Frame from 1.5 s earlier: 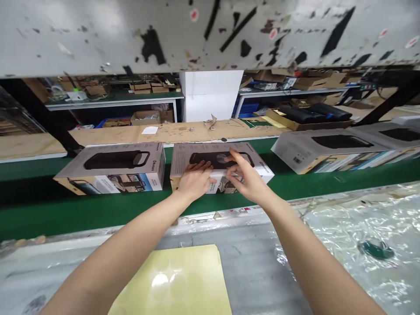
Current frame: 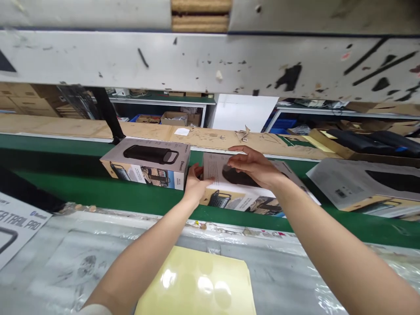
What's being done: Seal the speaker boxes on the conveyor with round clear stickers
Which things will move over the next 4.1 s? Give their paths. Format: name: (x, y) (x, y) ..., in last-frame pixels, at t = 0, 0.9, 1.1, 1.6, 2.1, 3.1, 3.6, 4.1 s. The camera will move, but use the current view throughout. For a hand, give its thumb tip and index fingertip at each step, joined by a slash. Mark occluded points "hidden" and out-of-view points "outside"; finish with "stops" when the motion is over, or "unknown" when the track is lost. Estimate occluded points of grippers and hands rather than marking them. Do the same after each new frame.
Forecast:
speaker box: (253, 185) (240, 184) (239, 184) (238, 183) (239, 192) (214, 193) stops
yellow sticker sheet: (198, 283) (198, 283) (198, 283) (198, 283) (198, 283) (208, 294) (208, 294) (204, 298)
round clear sticker: (226, 166) (197, 158) (197, 159) (193, 167) hidden hidden hidden hidden
left hand: (211, 177)/(200, 162) (207, 178)/(201, 164) (205, 178)/(198, 164) (200, 178)/(191, 165) (196, 177)/(196, 179) (161, 255)/(170, 253) (160, 256)/(170, 252) (161, 258)/(172, 250)
right hand: (229, 164)/(228, 152) (199, 164)/(190, 154) (200, 163)/(191, 154) (201, 170)/(190, 171) (209, 184)/(200, 178) (161, 277)/(154, 288) (159, 281)/(149, 282) (162, 283)/(163, 292)

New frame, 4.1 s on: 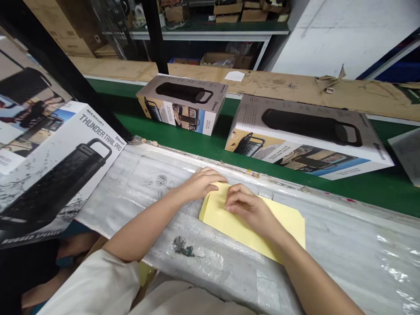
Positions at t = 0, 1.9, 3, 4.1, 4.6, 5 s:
speaker box: (305, 137) (305, 137) (305, 137) (262, 135) (259, 130) (256, 128)
yellow sticker sheet: (253, 221) (244, 208) (230, 204) (247, 209) stops
round clear sticker: hidden hidden (290, 170) (263, 70) (274, 53) (337, 55)
left hand: (217, 187)/(227, 184) (223, 186)/(226, 182) (226, 196)/(234, 180) (253, 97)/(252, 103) (247, 96)/(250, 98) (263, 101)/(249, 103)
right hand: (227, 201)/(226, 207) (230, 212)/(220, 191) (286, 198)/(300, 176) (264, 99)/(266, 73) (266, 95)/(275, 60) (313, 86)/(331, 61)

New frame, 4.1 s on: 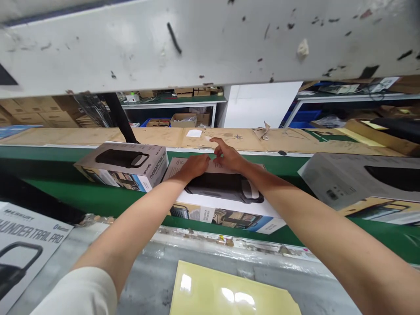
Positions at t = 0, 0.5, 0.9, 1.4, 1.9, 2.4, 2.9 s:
speaker box: (222, 194) (216, 193) (211, 190) (202, 187) (198, 188) (195, 188) (190, 189)
round clear sticker: (207, 140) (209, 131) (250, 132) (266, 174) (252, 170) (248, 172) hidden
left hand: (206, 159)/(208, 161) (201, 158)/(205, 159) (214, 163)/(205, 163) (244, 167)/(245, 165) (238, 169)/(248, 166) (235, 168)/(251, 176) (234, 167)/(247, 175)
right hand: (215, 161)/(210, 141) (215, 159)/(212, 134) (244, 152)/(249, 135) (263, 176)/(271, 176) (248, 177)/(259, 176) (246, 177)/(257, 165) (258, 172)/(269, 170)

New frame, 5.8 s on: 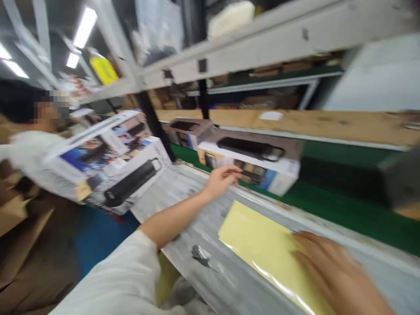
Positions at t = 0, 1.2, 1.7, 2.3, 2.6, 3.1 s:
yellow sticker sheet: (279, 255) (271, 238) (273, 236) (286, 252) (286, 255) (285, 252)
left hand: (243, 176)/(244, 172) (233, 205)/(250, 196) (238, 221)/(250, 196) (236, 214)/(246, 198) stops
right hand: (297, 260)/(286, 246) (248, 212)/(237, 211) (249, 211)/(243, 216) (264, 216)/(247, 196) (264, 217)/(240, 203) (264, 218)/(240, 206)

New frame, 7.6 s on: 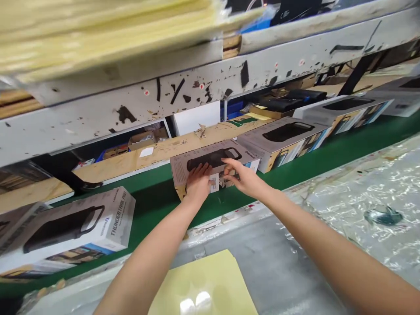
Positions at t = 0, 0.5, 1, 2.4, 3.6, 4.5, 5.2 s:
speaker box: (213, 168) (212, 168) (206, 171) (195, 175) (163, 193) stops
yellow sticker sheet: (200, 287) (200, 287) (200, 287) (200, 287) (199, 309) (202, 312) outside
left hand: (212, 180)/(213, 166) (208, 180)/(209, 168) (199, 185)/(202, 172) (166, 185)/(166, 175) (149, 207)/(152, 205) (175, 276)/(179, 264) (175, 275)/(182, 266)
right hand: (227, 174)/(219, 160) (217, 172)/(213, 155) (208, 161)/(206, 143) (165, 168)/(160, 166) (187, 300)/(181, 310) outside (187, 314)/outside

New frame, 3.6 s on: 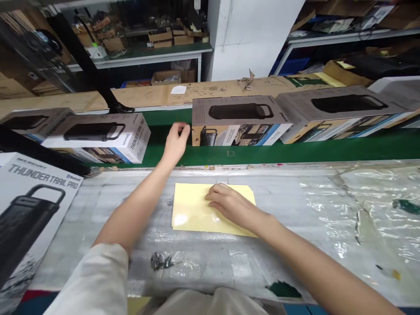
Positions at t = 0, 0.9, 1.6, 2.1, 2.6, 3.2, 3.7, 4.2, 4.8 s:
yellow sticker sheet: (214, 208) (216, 210) (215, 211) (215, 213) (213, 215) (215, 214) (247, 199) (234, 199) (202, 183)
left hand: (192, 131)/(192, 130) (201, 186)/(206, 181) (201, 186)/(207, 182) (201, 186)/(208, 183) (196, 181)/(206, 175) (191, 177)/(198, 169) unknown
right hand: (212, 199)/(205, 203) (209, 209)/(201, 208) (208, 207)/(203, 207) (208, 206)/(205, 210) (213, 193)/(201, 189) (210, 191)/(195, 190) (209, 189)/(196, 187) (207, 195)/(199, 186) (243, 116)/(253, 93)

